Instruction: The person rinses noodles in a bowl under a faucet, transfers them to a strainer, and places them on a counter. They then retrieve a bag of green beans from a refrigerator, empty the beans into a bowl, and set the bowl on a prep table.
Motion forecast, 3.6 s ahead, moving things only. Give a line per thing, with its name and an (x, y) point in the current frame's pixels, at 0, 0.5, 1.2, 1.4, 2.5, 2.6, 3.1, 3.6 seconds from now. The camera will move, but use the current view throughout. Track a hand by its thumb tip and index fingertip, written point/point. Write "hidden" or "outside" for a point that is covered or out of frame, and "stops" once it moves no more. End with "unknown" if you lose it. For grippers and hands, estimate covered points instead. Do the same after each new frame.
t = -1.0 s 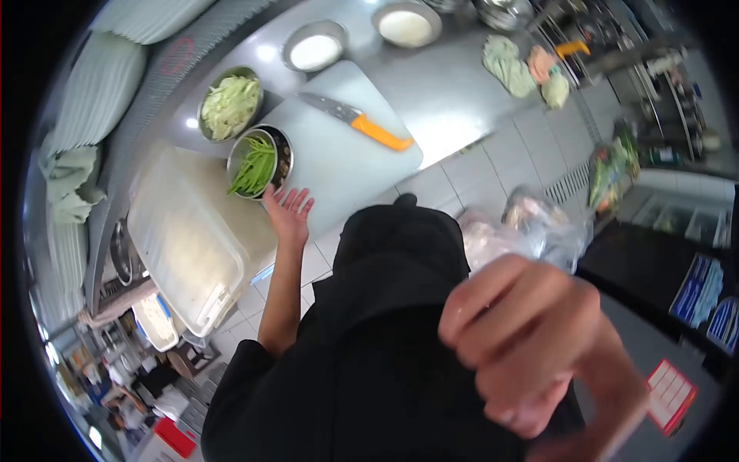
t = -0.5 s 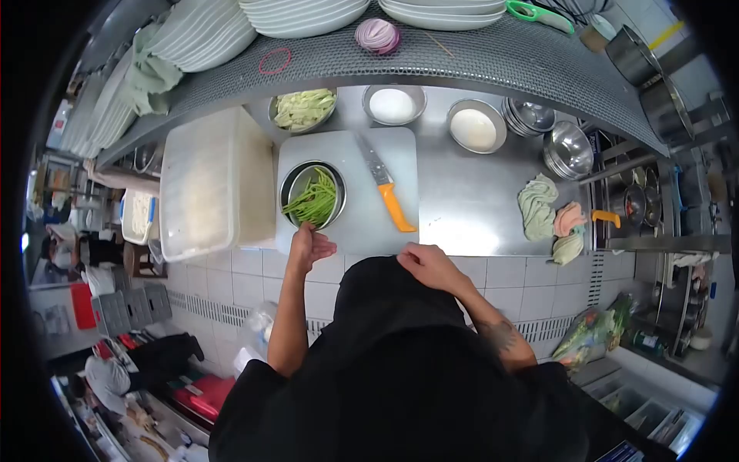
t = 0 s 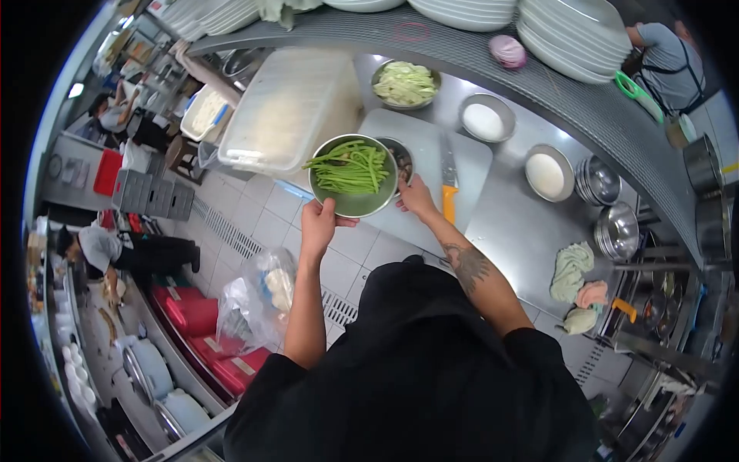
steel bowl of green beans: (352, 176) (366, 213) (650, 139) (656, 145) (654, 155) (653, 158) (659, 161) (675, 141)
steel bowl of brown mushrooms: (393, 165) (536, 229) (702, 196) (704, 205) stops
left hand: (331, 194)/(345, 200) (318, 215)/(324, 242) (619, 102)/(597, 133) (632, 113)/(611, 139) (644, 120)/(617, 140) (641, 122)/(616, 141) (642, 122)/(623, 146) (656, 137)/(644, 134)
right hand: (400, 177)/(402, 184) (573, 241)/(572, 220) (733, 220)/(730, 223) (699, 165)/(697, 154) (642, 145)/(632, 118) (641, 143)/(635, 120) (675, 127)/(677, 111) (680, 317)/(687, 314)

